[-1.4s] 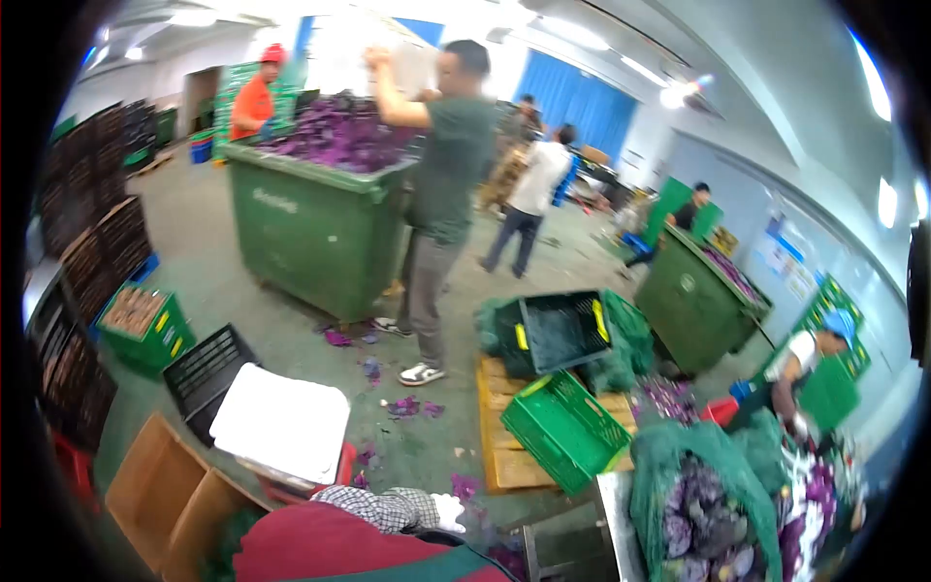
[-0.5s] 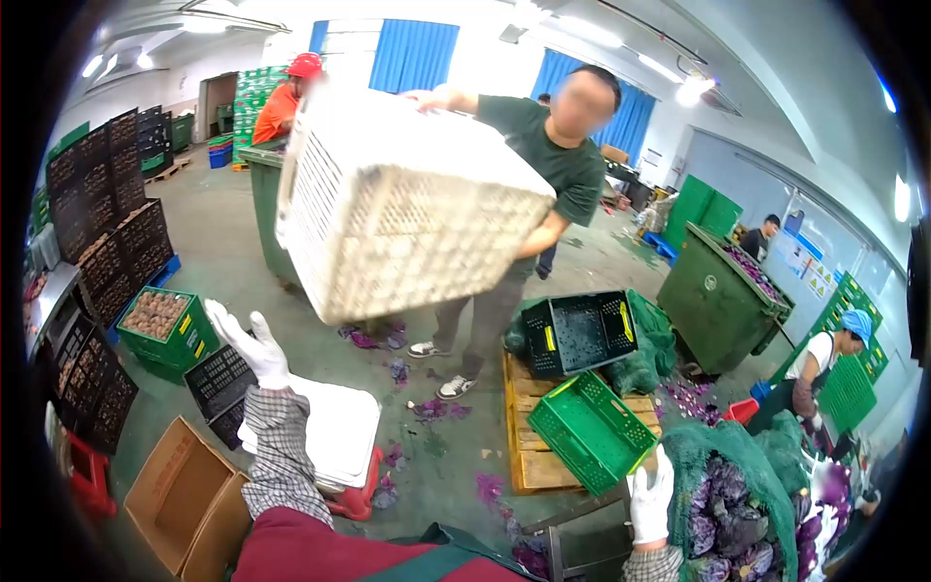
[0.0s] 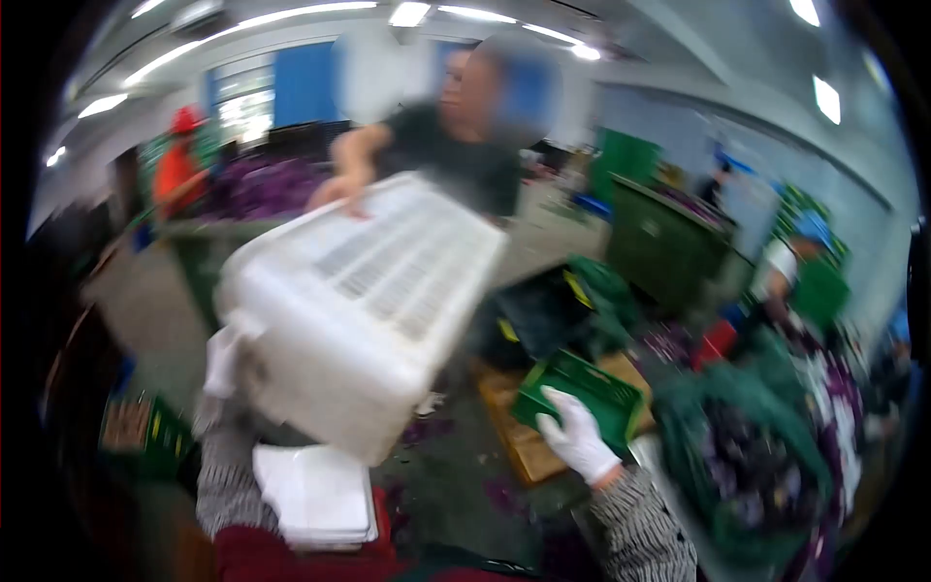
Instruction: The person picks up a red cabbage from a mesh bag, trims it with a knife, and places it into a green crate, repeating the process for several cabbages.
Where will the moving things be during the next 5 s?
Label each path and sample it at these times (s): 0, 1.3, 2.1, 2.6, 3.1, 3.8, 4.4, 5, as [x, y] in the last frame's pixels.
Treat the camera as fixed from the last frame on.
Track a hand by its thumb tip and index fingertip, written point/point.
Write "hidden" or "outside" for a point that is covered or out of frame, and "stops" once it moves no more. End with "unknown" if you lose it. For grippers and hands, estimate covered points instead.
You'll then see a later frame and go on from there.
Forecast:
white plastic basket: [356, 313] outside hidden outside outside outside outside outside
left hand: [244, 332]/[254, 332] outside unknown
right hand: [543, 417]/[547, 391] outside unknown

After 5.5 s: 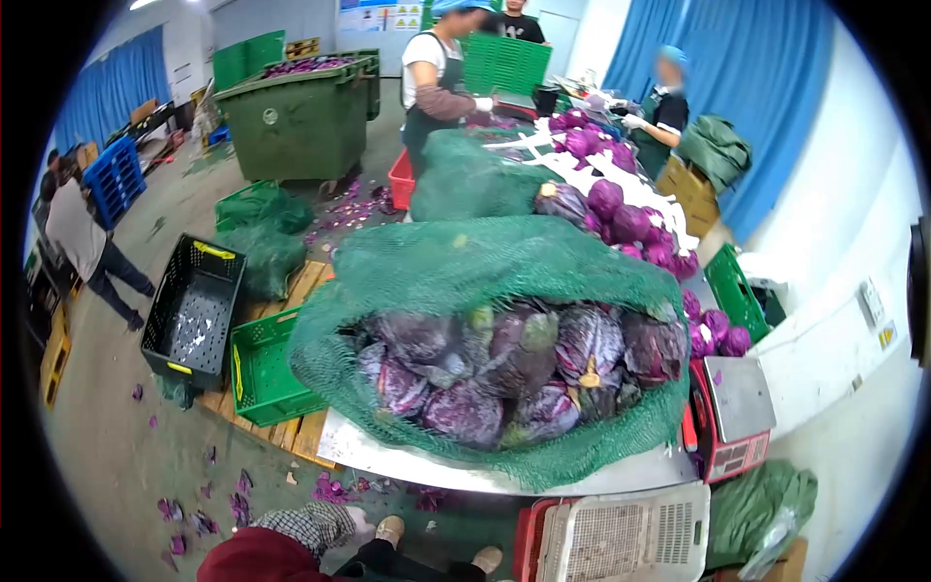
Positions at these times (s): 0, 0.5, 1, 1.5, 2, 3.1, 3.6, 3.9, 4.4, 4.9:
white plastic basket: [626, 535] [626, 535] [626, 535] [626, 535] [638, 543] [608, 554] stops
green crate with yellow handles: [274, 367] [274, 367] [274, 367] [274, 367] [274, 367] [274, 367] [274, 367] [274, 367] [300, 360] [306, 381]
left hand: [378, 530]/[362, 526] [483, 570]/[466, 559] [522, 554]/[509, 552] [575, 571]/[563, 569] outside/[560, 566] outside/[544, 567] [242, 483]/[237, 491] [268, 487]/[261, 490] [275, 410]/[272, 408] [283, 402]/[281, 411]
right hand: [500, 575]/[495, 577] outside outside outside [706, 579]/[692, 581] [631, 568]/[632, 563] [360, 528]/[362, 516] [299, 463]/[294, 450] [314, 423]/[323, 412] [309, 418]/[307, 405]

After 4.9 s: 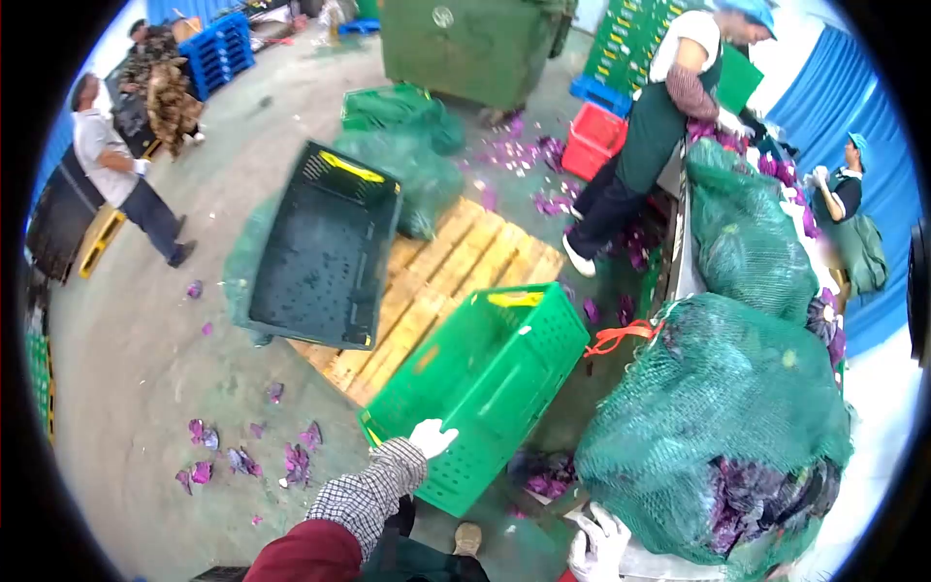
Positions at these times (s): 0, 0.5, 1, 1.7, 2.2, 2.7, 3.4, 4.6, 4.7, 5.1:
green crate with yellow handles: [477, 393] [346, 534] hidden hidden hidden outside outside outside stops
left hand: [457, 432]/[444, 436] outside/[322, 561] unknown
right hand: [580, 534]/[582, 518] [488, 569]/[489, 549] outside unknown

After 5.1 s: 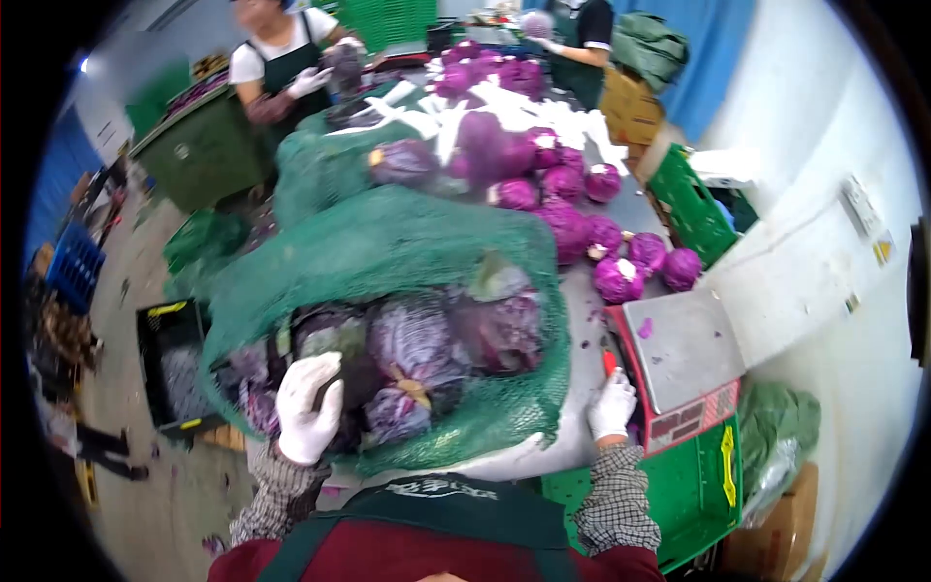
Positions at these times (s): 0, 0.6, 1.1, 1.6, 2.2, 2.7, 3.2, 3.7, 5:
red utility knife: [610, 367] [551, 388] [605, 403] hidden hidden [613, 387] stops
curved metal knife: hidden hidden hidden hidden hidden [608, 212] [614, 187] [529, 304] [399, 497]
red cabbage with dark outer leaves: [335, 346] [335, 346] [335, 346] hidden hidden hidden hidden hidden [333, 433]
left hand: [337, 384]/[336, 368] [430, 338]/[417, 294] [387, 344]/[374, 300] [404, 314]/[393, 276] [408, 307]/[400, 278] [408, 302]/[401, 278] [403, 307]/[402, 277] [400, 315]/[399, 293] [365, 518]/[329, 451]
right hand: [603, 388]/[618, 369] [531, 419]/[527, 386] [593, 419]/[612, 402] [614, 326]/[632, 303] [613, 232]/[623, 228] [628, 209]/[631, 209] [628, 208]/[633, 217] [509, 318]/[487, 318] [405, 473]/[396, 467]

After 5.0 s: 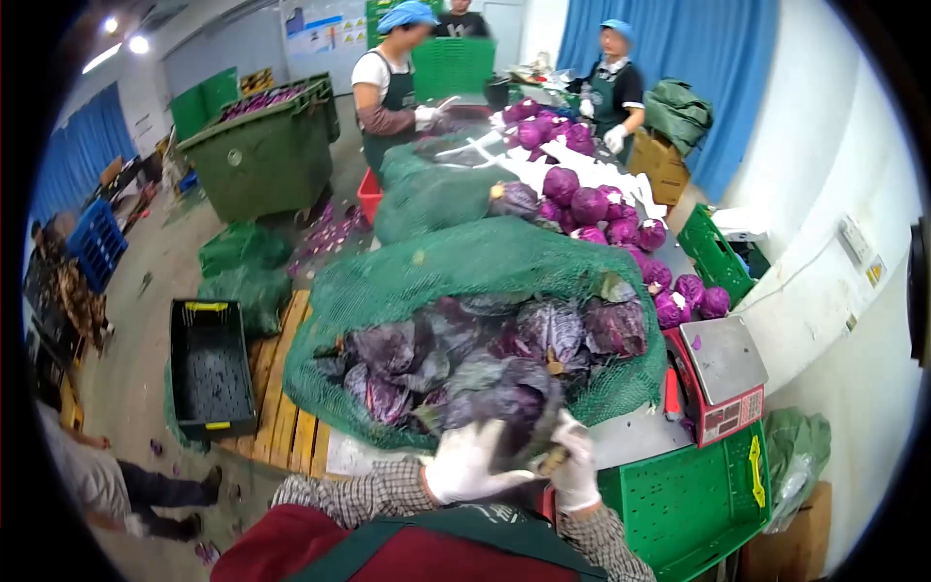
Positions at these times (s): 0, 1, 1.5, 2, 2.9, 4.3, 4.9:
curved metal knife: [553, 458] [660, 488] [658, 467] [655, 456] [677, 457] [689, 465] [679, 434]
red cabbage with dark outer leaves: [495, 404] [676, 432] [653, 429] [657, 424] [656, 427] [653, 431] [660, 441]
left hand: [527, 479]/[499, 417] [673, 451]/[694, 396] [654, 455]/[670, 398] [656, 454]/[672, 398] [644, 456]/[660, 393] [646, 460]/[662, 398] [658, 466]/[676, 417]
right hand: [562, 433]/[553, 430] [653, 484]/[657, 469] [646, 485]/[652, 484] [649, 477]/[651, 477] [667, 462]/[683, 445] [669, 484]/[681, 469] [668, 457]/[676, 447]

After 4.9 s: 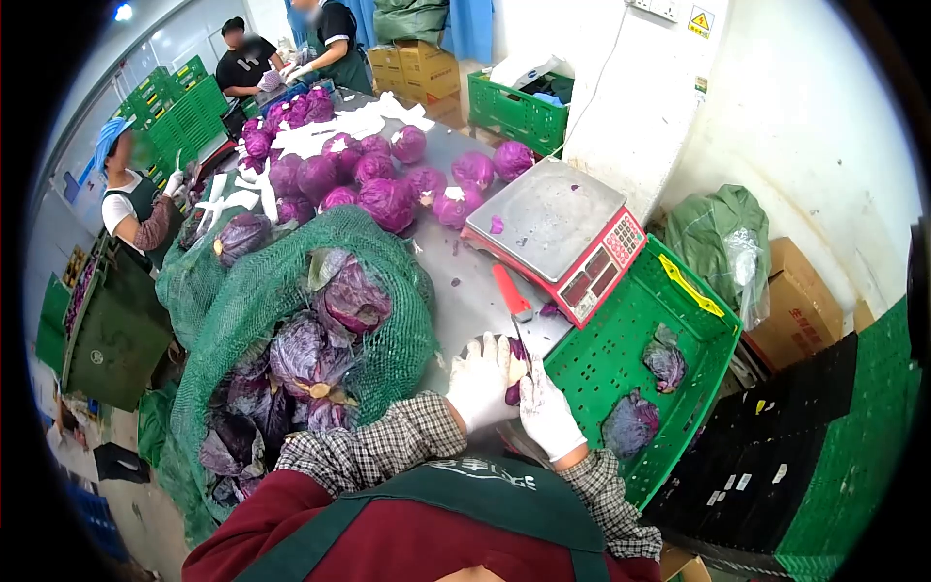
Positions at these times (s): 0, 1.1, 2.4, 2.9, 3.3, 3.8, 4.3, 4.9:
curved metal knife: [522, 349] hidden hidden hidden hidden [584, 326] [508, 357] [507, 325]

